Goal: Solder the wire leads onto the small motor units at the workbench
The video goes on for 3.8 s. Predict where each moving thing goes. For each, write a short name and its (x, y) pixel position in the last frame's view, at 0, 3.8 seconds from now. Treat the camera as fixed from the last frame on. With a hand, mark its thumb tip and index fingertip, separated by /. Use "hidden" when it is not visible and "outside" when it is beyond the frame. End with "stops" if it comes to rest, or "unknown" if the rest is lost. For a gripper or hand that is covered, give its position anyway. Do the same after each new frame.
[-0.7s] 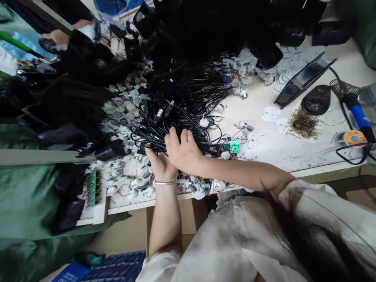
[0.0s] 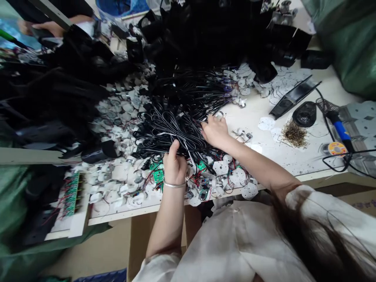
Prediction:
bundle of black power cords with motors and boards: (175, 138) (172, 153)

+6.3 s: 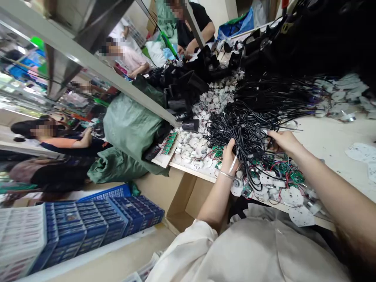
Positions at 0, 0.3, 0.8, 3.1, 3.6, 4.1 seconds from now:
bundle of black power cords with motors and boards: (245, 143) (240, 138) (226, 135) (231, 132) (238, 102) (237, 88)
left hand: (234, 138)/(235, 137) (231, 136)/(236, 138) (217, 140)/(227, 140) unknown
right hand: (266, 133)/(269, 142) (265, 134)/(259, 134) (233, 150)/(229, 150) (238, 117)/(235, 126) (257, 92)/(242, 105) (255, 79)/(246, 98)

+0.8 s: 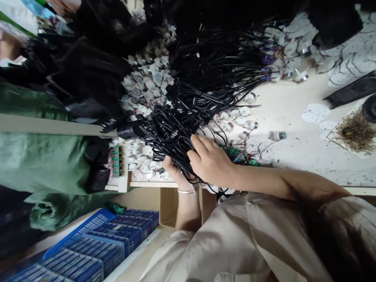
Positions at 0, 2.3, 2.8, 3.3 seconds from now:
bundle of black power cords with motors and boards: (177, 141) (185, 130) (173, 91) (158, 68)
right hand: (190, 160)/(187, 158) (184, 111)/(188, 121) (188, 72)/(185, 91) (171, 50)/(185, 79)

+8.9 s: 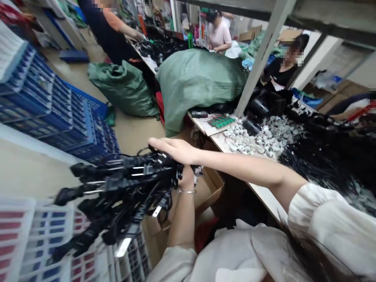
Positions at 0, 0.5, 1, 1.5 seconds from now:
bundle of black power cords with motors and boards: (132, 190) (178, 165) (168, 190) (174, 191)
right hand: (141, 138)/(147, 150) (180, 135)/(177, 147) (183, 183)/(184, 182) (211, 206)/(211, 203)

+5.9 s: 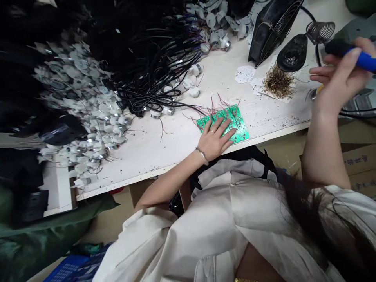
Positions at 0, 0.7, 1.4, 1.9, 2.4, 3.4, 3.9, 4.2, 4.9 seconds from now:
blue-handled soldering iron: (355, 56) (326, 92) (303, 121) (306, 106) (303, 99) (238, 128) (216, 142) stops
single black power cord: (154, 100) (138, 96) (144, 107) (164, 108) (163, 109) (163, 120) stops
left hand: (230, 142)/(234, 131) (169, 85)/(170, 83) (180, 93)/(182, 93) (205, 116)/(206, 116) (211, 122)/(209, 122) (198, 140)/(197, 145) (199, 145)/(202, 144) (196, 144)/(198, 145) (200, 144)/(200, 146)

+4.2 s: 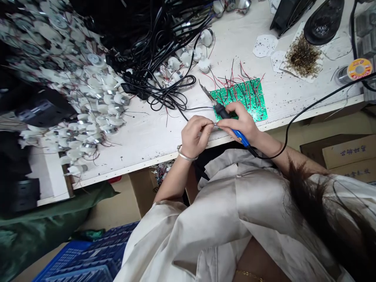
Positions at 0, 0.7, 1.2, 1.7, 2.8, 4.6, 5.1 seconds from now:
blue-handled soldering iron: (230, 124) (231, 124) (230, 120) (276, 135) (261, 147) hidden (277, 150)
left hand: (211, 125)/(212, 126) (215, 125)/(213, 128) (216, 122)/(213, 129) (213, 123)/(212, 127) (216, 126)/(213, 130) (222, 132)/(220, 133) (222, 129)/(221, 131)
right hand: (221, 125)/(216, 123) (220, 123)/(215, 122) (216, 122)/(217, 118) (258, 130)/(253, 123) (245, 142)/(242, 138) unknown

